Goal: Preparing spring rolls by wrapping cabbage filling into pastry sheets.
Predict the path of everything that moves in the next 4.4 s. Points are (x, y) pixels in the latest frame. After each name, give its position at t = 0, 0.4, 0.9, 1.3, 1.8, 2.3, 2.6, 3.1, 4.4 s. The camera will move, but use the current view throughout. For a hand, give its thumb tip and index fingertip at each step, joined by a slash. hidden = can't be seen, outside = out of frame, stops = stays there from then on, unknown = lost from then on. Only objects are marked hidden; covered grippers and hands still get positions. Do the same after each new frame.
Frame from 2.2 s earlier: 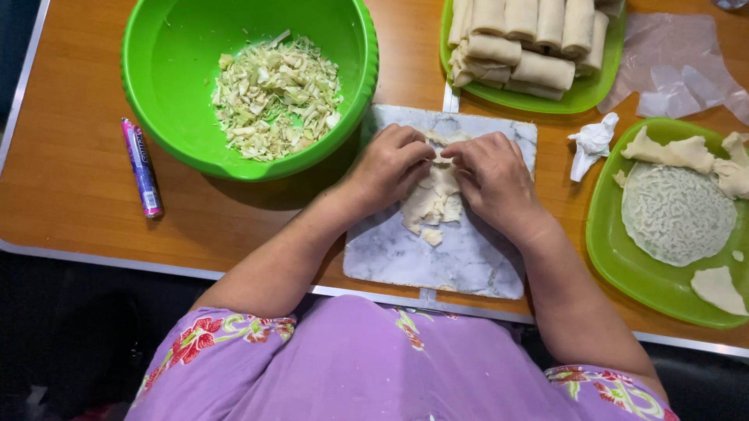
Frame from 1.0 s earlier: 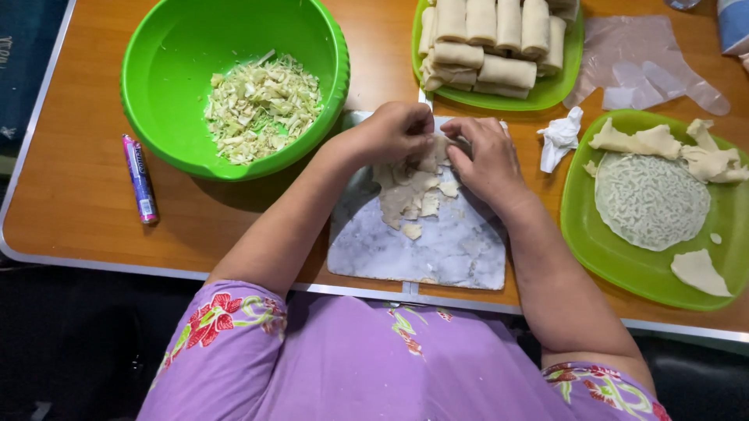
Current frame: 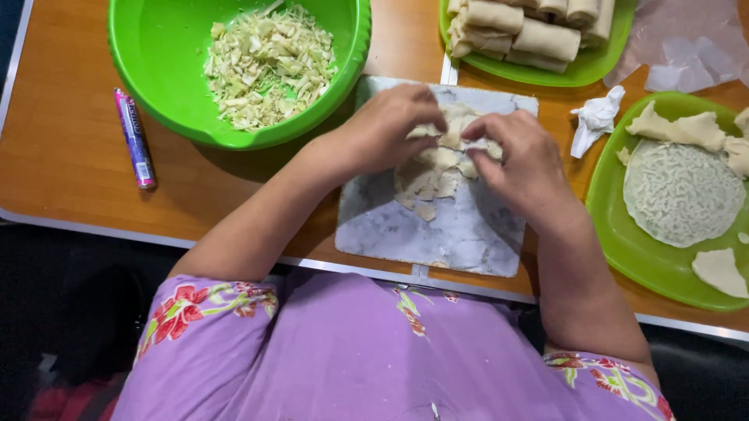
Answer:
tattered pastry sheet: (445, 159) (444, 137) (435, 158) (442, 142) (439, 145) (438, 144) (438, 147) (439, 137) (452, 158)
left hand: (432, 145)/(441, 130) (415, 197)/(413, 181) (418, 187)/(415, 179) (417, 182)/(414, 174) (426, 192)/(434, 161) (429, 171)/(426, 164) (429, 170)/(426, 164) (436, 177)/(429, 169) (425, 201)/(433, 188)
right hand: (470, 152)/(471, 132) (431, 193)/(437, 175) (445, 179)/(447, 162) (429, 208)/(432, 184) (444, 171)/(443, 158) (443, 177)/(447, 158) (451, 169)/(451, 153) (441, 175)/(442, 156) (465, 219)/(466, 209)

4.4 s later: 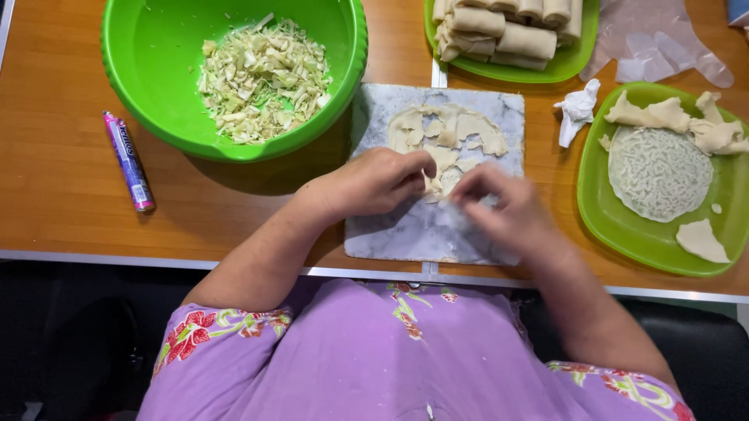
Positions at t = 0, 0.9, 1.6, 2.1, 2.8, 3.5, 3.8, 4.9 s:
long pastry strip: (648, 115) (648, 115) (648, 115) (652, 117) (656, 118) (654, 119) (655, 117) (602, 101)
left hand: (422, 187)/(429, 175) (391, 137)/(395, 114) (395, 131)/(403, 105) (391, 127)/(401, 100) (389, 133)/(396, 105) (390, 132)/(399, 103) (391, 132)/(398, 103) (416, 144)/(429, 120)
right hand: (461, 203)/(462, 192) (492, 135)/(489, 124) (724, 97)/(736, 73) (674, 116)/(693, 94) (679, 117)/(699, 115) (672, 121)/(693, 117) (672, 119)/(702, 104) (641, 62)/(658, 33)

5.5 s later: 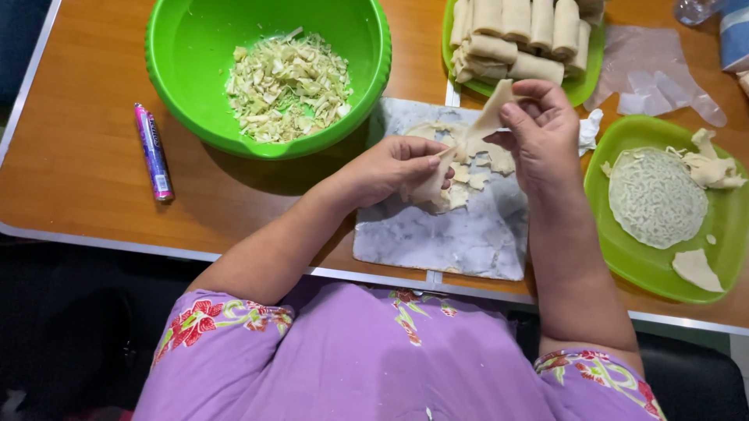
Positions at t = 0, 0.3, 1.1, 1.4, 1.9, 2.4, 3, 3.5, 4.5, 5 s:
long pastry strip: (461, 143) (463, 159) (426, 166) (437, 172) (447, 156) (452, 171) (456, 177) (456, 176) (450, 179) (443, 177)
small pastry piece: hidden (530, 97) (508, 122) (515, 112) stops
left hand: (436, 160)/(455, 157) (437, 166)/(455, 156) (421, 137)/(436, 149) (437, 141)/(448, 158) (436, 152)/(439, 141) (439, 178)/(449, 158) (439, 184)/(442, 174) (437, 182)/(436, 174) (437, 192)/(436, 183) (418, 154)/(424, 137)
right hand: (506, 104)/(516, 87) (538, 100)/(549, 86) (512, 117)/(514, 102) (449, 164)/(445, 143) (471, 143)/(472, 133) (470, 159)/(472, 147) (472, 164)/(472, 154) (473, 161)/(473, 152) (463, 167)/(462, 159) (460, 157)/(460, 148)

